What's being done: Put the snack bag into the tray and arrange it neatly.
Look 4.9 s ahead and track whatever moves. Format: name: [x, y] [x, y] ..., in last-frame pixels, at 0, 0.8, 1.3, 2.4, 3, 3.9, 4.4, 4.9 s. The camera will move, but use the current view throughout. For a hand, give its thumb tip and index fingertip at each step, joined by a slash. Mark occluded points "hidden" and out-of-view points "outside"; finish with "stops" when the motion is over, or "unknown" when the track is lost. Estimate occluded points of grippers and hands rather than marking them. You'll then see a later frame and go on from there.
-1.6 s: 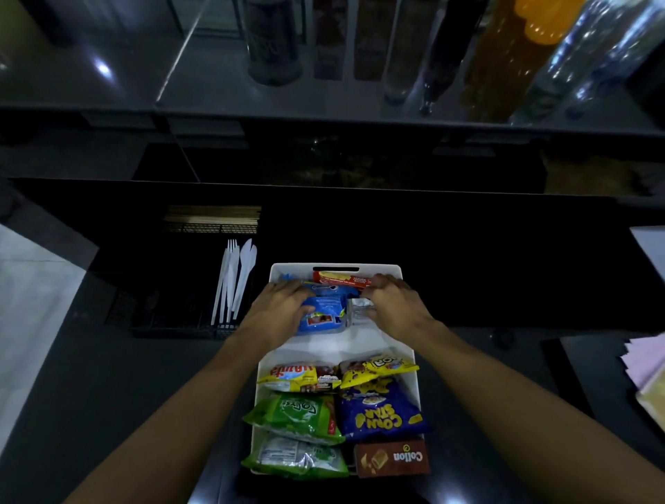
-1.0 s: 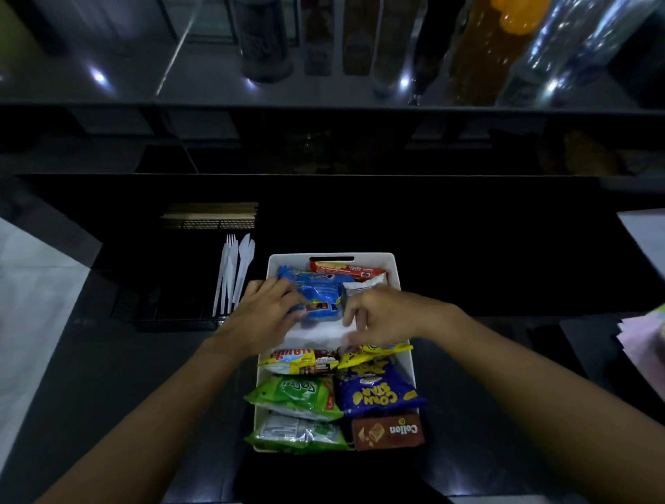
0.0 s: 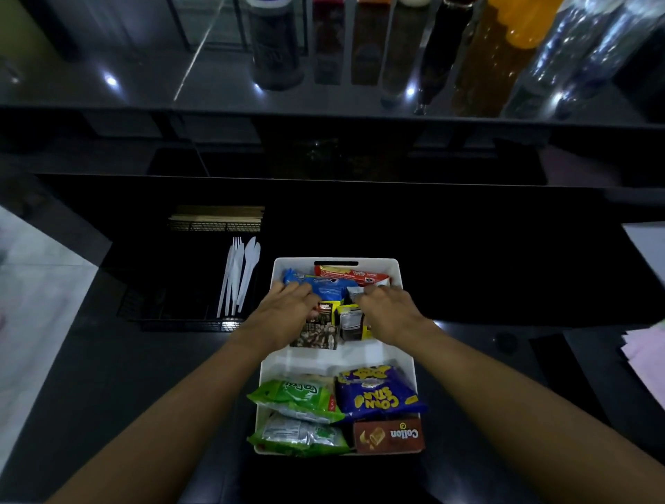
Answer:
yellow and brown snack bag: [315, 325] [317, 338] [298, 328] stops
yellow snack bag: [355, 321] [357, 335] stops
green snack bag: [297, 398] [297, 398] [307, 392] [306, 360] [309, 348] [300, 340] stops
purple Corn Star bag: [378, 393] [378, 393] [379, 406] [367, 375] [363, 347] [358, 364] stops
green snack bag: [299, 436] [299, 436] [299, 436] [299, 436] [299, 436] [308, 437] [310, 378] [310, 378]
brown Collon box: [388, 435] [388, 435] [388, 435] [388, 435] [388, 435] [377, 417] [367, 377] [372, 385]
left hand: [313, 310]/[320, 300] [323, 342]/[321, 323] [301, 415]/[318, 368] [304, 363]/[302, 327] [308, 348]/[304, 313] [311, 462]/[322, 401] [301, 382]/[310, 351] [300, 378]/[306, 354]
right hand: [375, 316]/[361, 296] [358, 327]/[348, 307] [350, 421]/[344, 384] [357, 392]/[344, 344] [362, 335]/[352, 304] [376, 445]/[355, 401] [361, 389]/[351, 353] [357, 388]/[367, 344]

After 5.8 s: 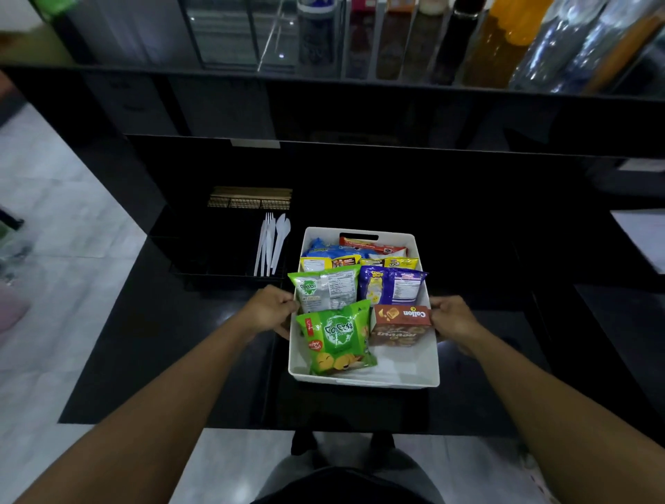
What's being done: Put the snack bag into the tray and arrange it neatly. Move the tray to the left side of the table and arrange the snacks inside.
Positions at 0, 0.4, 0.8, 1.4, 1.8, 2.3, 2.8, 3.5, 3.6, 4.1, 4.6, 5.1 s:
white plastic tray: [363, 309] [339, 302] [303, 269] [173, 56] [130, 17] [153, 12] [157, 8] outside stops
green snack bag: [337, 338] [337, 338] [337, 338] [337, 338] [337, 338] [337, 338] [337, 338] outside outside outside outside outside
brown Collon box: [400, 323] [400, 323] [400, 323] [400, 323] [400, 323] [400, 323] [400, 323] outside outside outside outside outside
left hand: [294, 306]/[296, 320] [257, 306]/[256, 320] [166, 254]/[169, 278] outside outside outside outside outside outside outside outside outside
right hand: [413, 310]/[411, 311] [396, 299]/[397, 300] [408, 236]/[398, 244] outside outside outside outside outside outside outside outside outside

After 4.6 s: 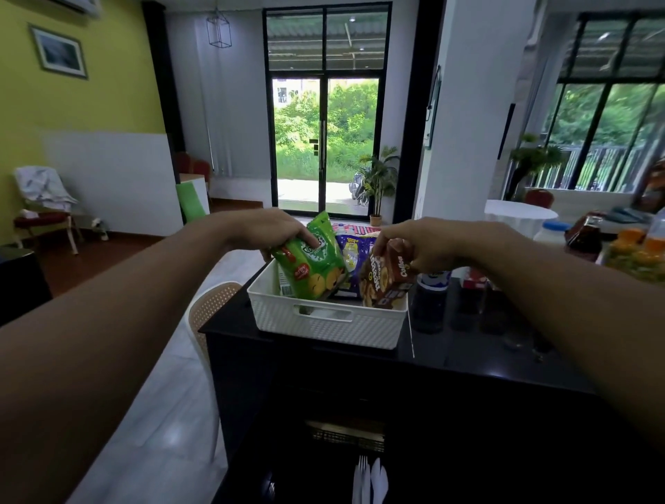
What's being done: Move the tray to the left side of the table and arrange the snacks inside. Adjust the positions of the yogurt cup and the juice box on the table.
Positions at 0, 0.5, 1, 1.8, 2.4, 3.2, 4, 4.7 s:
green snack bag: [312, 260] [331, 268] [302, 273] [312, 275] stops
brown Collon box: [384, 274] [383, 270] [375, 275] [368, 280] [373, 267] stops
white and blue cup: [433, 276] [433, 276] [433, 276] [433, 276] [433, 276] [450, 264] [460, 265] [472, 262]
left hand: [302, 230]/[318, 246] [304, 245]/[317, 236] [304, 263]/[304, 259] [317, 262]/[329, 239] [392, 252]/[395, 230] [474, 254]/[458, 228] [464, 251]/[459, 242] [447, 251]/[452, 239]
right hand: [413, 269]/[375, 252] [398, 267]/[379, 245] [373, 261]/[372, 245] [361, 277]/[363, 247] [502, 313]/[487, 306] [528, 326]/[521, 311] stops

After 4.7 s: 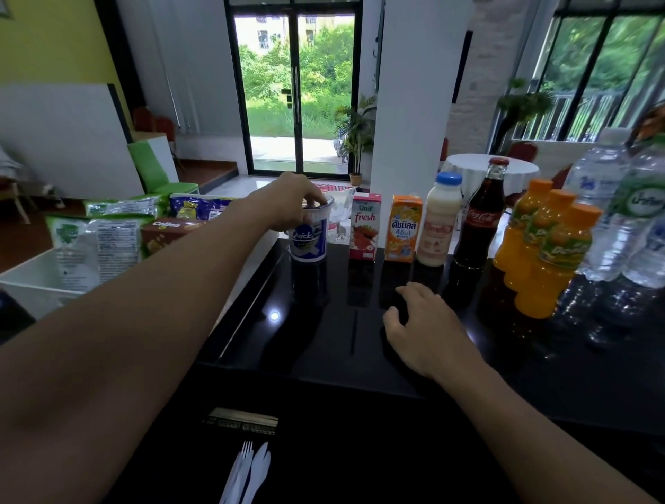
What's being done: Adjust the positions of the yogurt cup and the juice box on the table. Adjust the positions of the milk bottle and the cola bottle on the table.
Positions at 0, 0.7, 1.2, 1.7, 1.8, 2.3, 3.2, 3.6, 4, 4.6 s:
white and blue cup: [309, 231] [323, 225] stops
left hand: [313, 216]/[325, 200] [355, 205]/[361, 183] [375, 209]/[380, 191] [375, 206]/[369, 193] [369, 216]/[374, 190] [355, 225]/[377, 191] [368, 216]/[363, 206] [389, 189]/[372, 181] [450, 183]/[458, 158] [461, 190]/[453, 172]
right hand: [391, 307]/[400, 288] [423, 311]/[432, 284] [410, 232]/[403, 211] [389, 207]/[401, 193] [393, 219]/[397, 198] [387, 227]/[392, 196] [378, 227]/[405, 199] [428, 180]/[444, 152] [502, 171]/[495, 159] [495, 168]/[492, 157]

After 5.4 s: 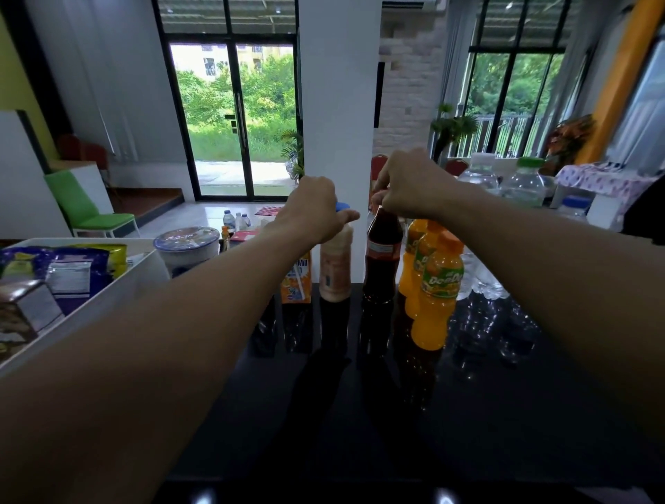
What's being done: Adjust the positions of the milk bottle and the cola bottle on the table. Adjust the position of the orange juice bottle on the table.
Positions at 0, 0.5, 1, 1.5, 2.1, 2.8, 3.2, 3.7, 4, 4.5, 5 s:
orange juice bottle: [414, 257] [414, 257] [413, 251] [413, 253] [419, 239] stops
orange juice bottle: [424, 269] [424, 269] [424, 269] [424, 269] [424, 265] [425, 267] [425, 256] stops
left hand: [360, 210]/[332, 208] [383, 276]/[385, 249] [437, 329]/[420, 305] [437, 330]/[416, 296] [438, 333]/[415, 299] [439, 332]/[417, 301] [438, 332]/[418, 302] [453, 340]/[428, 325] [449, 340]/[419, 311] [444, 340]/[423, 313] [388, 284]/[398, 258]
right hand: [372, 197]/[380, 189] [417, 190]/[413, 183] [412, 208]/[422, 200] [405, 209]/[428, 196] [427, 227]/[429, 215] [415, 225]/[443, 208] [413, 212]/[440, 188] [421, 246]/[449, 242] [433, 252]/[445, 242] [427, 248]/[463, 236] [499, 196]/[515, 197]

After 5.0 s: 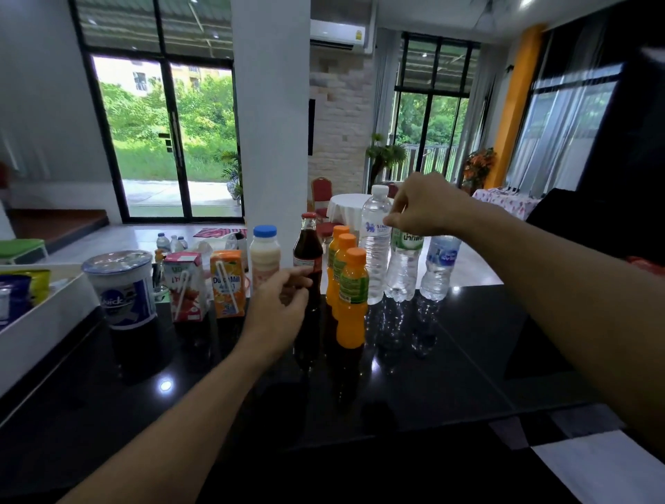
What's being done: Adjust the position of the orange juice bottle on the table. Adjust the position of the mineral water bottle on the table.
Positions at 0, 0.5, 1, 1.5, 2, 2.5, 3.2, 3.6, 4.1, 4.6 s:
left hand: [305, 291]/[312, 269] [374, 188]/[371, 170] [387, 192]/[388, 185] [393, 195]/[386, 189] [390, 195]/[383, 190] [394, 196]/[374, 191] [441, 330]/[428, 309] [438, 326]/[423, 305] [438, 327]/[422, 305] [436, 329]/[424, 319]
right hand: [385, 219]/[398, 219] [422, 198]/[407, 181] [417, 192]/[409, 189] [408, 196]/[415, 194] [410, 198]/[411, 191] [409, 199]/[413, 193] [451, 226]/[443, 220] [431, 226]/[457, 222] [431, 231]/[450, 214] [439, 236]/[461, 228]

